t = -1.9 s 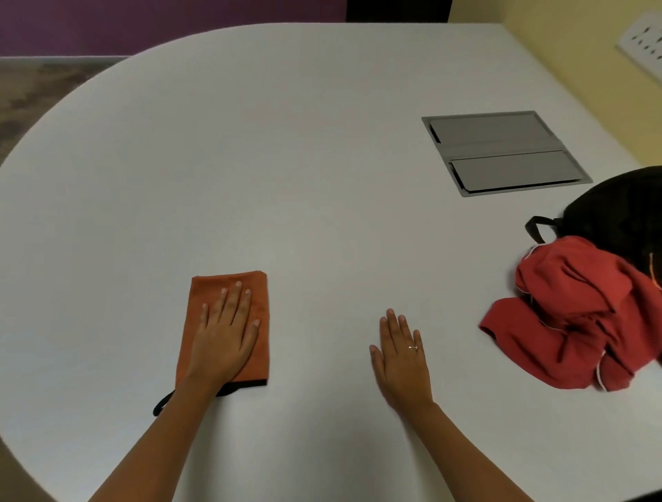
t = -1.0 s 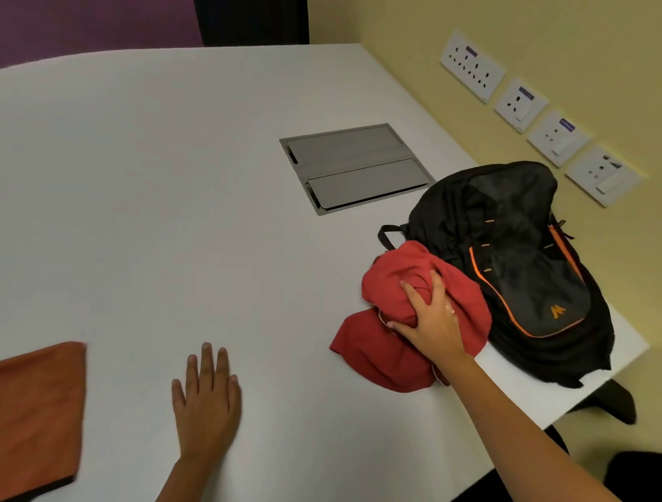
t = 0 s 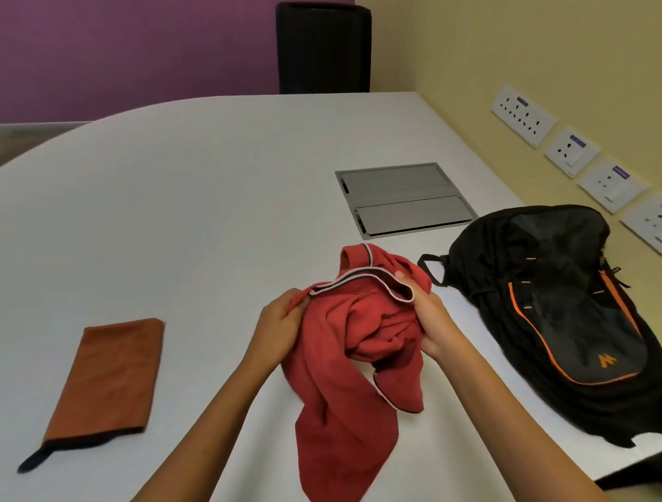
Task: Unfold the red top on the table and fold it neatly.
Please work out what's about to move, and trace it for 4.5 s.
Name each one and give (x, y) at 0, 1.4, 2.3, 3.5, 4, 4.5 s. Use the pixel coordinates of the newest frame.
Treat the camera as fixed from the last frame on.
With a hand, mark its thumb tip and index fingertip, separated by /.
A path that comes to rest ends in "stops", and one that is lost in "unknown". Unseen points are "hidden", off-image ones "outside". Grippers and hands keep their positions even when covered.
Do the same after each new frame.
red polo shirt: (354, 347) (296, 221) (382, 230) (271, 291) (285, 287) (257, 322)
left hand: (307, 296)/(318, 298) (225, 198)/(196, 150) (239, 248)/(250, 258) (247, 276)/(207, 224) (233, 157)/(254, 131) (269, 138)/(285, 128)
right hand: (395, 276)/(384, 278) (362, 59)/(358, 73) outside/(522, 1) (269, 145)/(296, 160) (347, 176)/(386, 164) (269, 218)/(309, 171)

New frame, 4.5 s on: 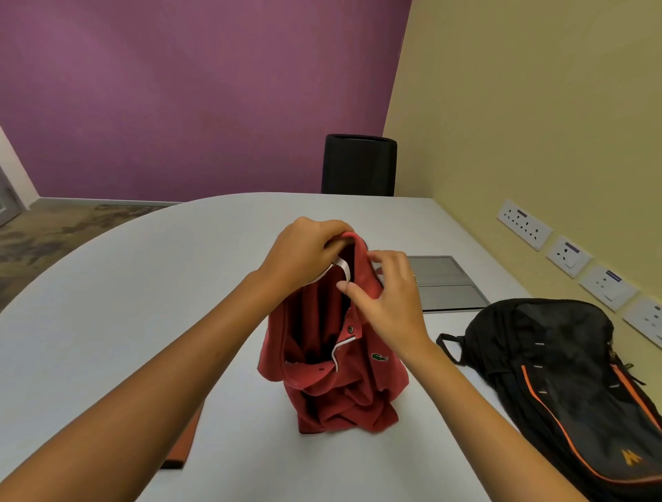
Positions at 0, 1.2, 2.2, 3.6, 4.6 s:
red polo shirt: (333, 342) (337, 362) (357, 360) (373, 337) (328, 335)
left hand: (346, 232)/(354, 227) (362, 275)/(367, 287) (330, 354)/(328, 355) (271, 337)/(273, 345) (285, 275)/(280, 241)
right hand: (340, 279)/(365, 253) (350, 281)/(345, 302) (400, 306)/(404, 299) (420, 249)/(416, 249) (351, 272)/(347, 252)

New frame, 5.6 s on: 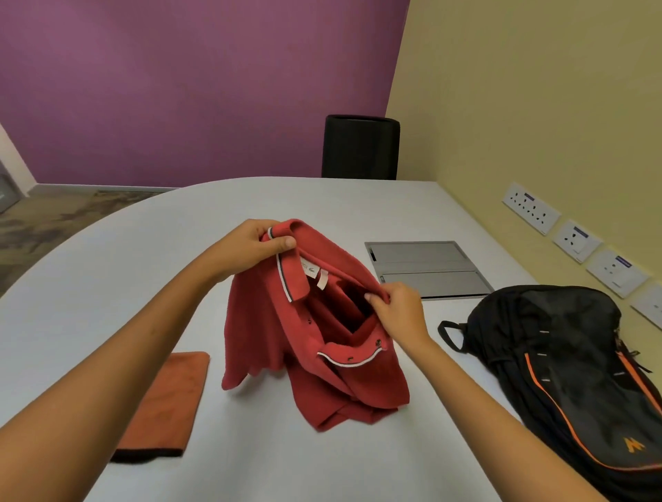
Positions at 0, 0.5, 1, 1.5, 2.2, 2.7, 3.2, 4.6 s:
red polo shirt: (310, 326) (309, 365) (313, 341) (297, 332) (299, 319) (300, 328) (302, 326) (351, 360)
left hand: (295, 238)/(297, 243) (320, 266)/(323, 285) (305, 268)/(302, 263) (266, 262)/(273, 248) (249, 236)/(246, 225) (271, 248)/(280, 243) (266, 246)/(270, 239) (356, 324)/(340, 321)
right hand: (367, 292)/(370, 299) (312, 298)/(318, 287) (340, 319)/(344, 299) (335, 323)/(342, 318) (370, 297)/(367, 294) (318, 298)/(321, 292) (318, 326)/(329, 325) (385, 283)/(390, 282)

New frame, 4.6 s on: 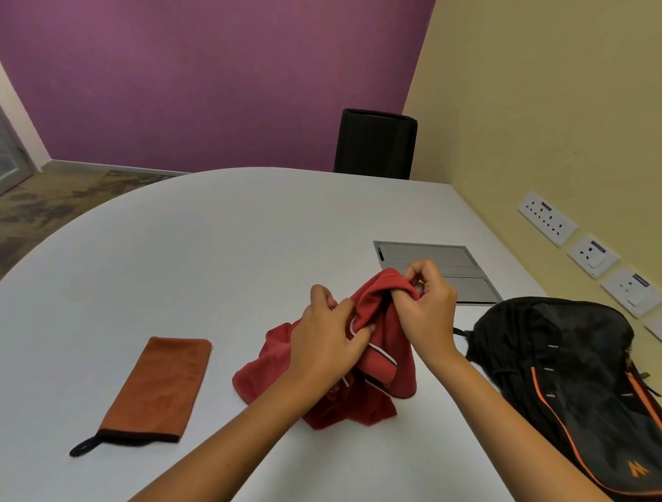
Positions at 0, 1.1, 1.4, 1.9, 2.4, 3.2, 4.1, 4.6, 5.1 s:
red polo shirt: (357, 362) (336, 367) (328, 361) (324, 364) (309, 317) (277, 194) (323, 162) (343, 190) (345, 209)
left hand: (365, 325)/(348, 321) (333, 341)/(317, 337) (335, 297)/(316, 290) (349, 298)/(335, 284) (266, 216)/(267, 215) outside outside outside outside
right hand: (397, 286)/(404, 285) (416, 309)/(396, 303) (383, 345)/(387, 335) (338, 306)/(341, 299) (384, 226)/(373, 229) outside outside outside outside

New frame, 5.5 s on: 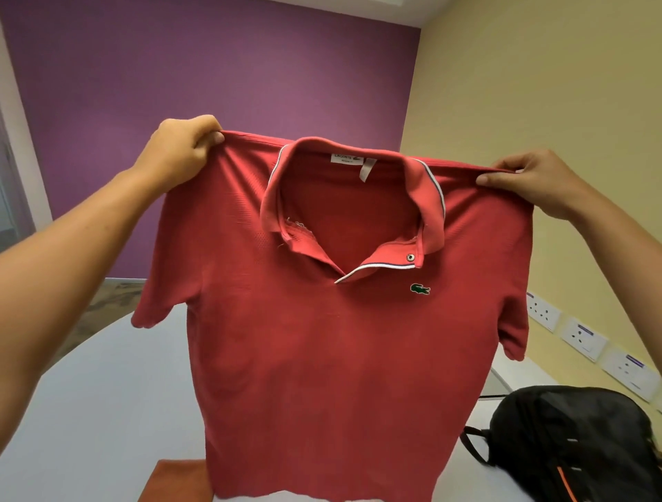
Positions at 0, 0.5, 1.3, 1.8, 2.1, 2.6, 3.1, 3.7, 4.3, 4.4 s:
red polo shirt: (341, 316) (352, 327) (341, 298) (347, 240) (336, 333) (338, 460) (338, 461) (349, 476) (345, 471) (345, 471)
folded orange towel with black loop: (176, 482) (176, 482) (176, 482) (176, 482) (176, 482) (176, 482) (176, 482) (176, 482) outside outside
left hand: (217, 135)/(216, 140) (248, 174)/(242, 179) (282, 163)/(263, 167) (278, 164)/(251, 170) (269, 325)/(249, 331) outside outside outside outside/(170, 493) outside/(166, 494)
right hand: (474, 180)/(481, 186) (478, 192)/(483, 202) (420, 180)/(435, 188) (436, 175)/(457, 193) (436, 321)/(457, 340) outside outside outside outside outside

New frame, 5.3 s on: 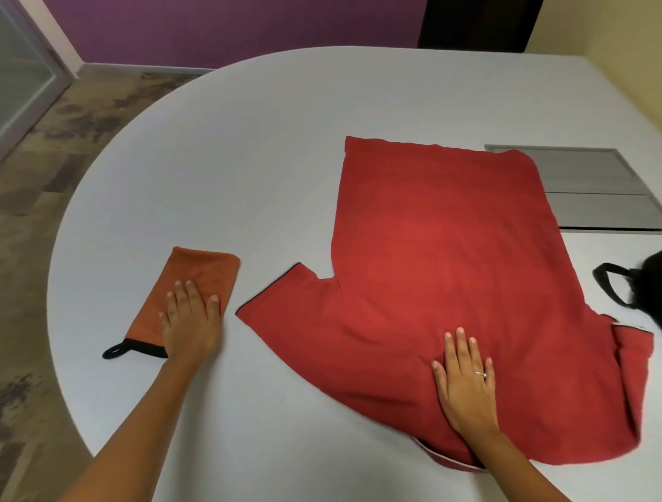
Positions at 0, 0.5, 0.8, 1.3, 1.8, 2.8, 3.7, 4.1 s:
red polo shirt: (447, 295) (447, 295) (447, 295) (461, 306) (467, 318) (456, 325) (424, 326) (430, 330)
left hand: (215, 302)/(190, 289) (376, 371)/(353, 357) (348, 398)/(322, 374) (439, 409)/(387, 391) (432, 457)/(428, 459) (307, 377)/(280, 383) (333, 346)/(311, 324) (315, 342)/(301, 323)
right hand: (437, 358)/(447, 345) (520, 383)/(538, 371) (557, 429)/(597, 422) (538, 430)/(542, 417) (531, 468)/(531, 458) (617, 415)/(653, 429) outside outside

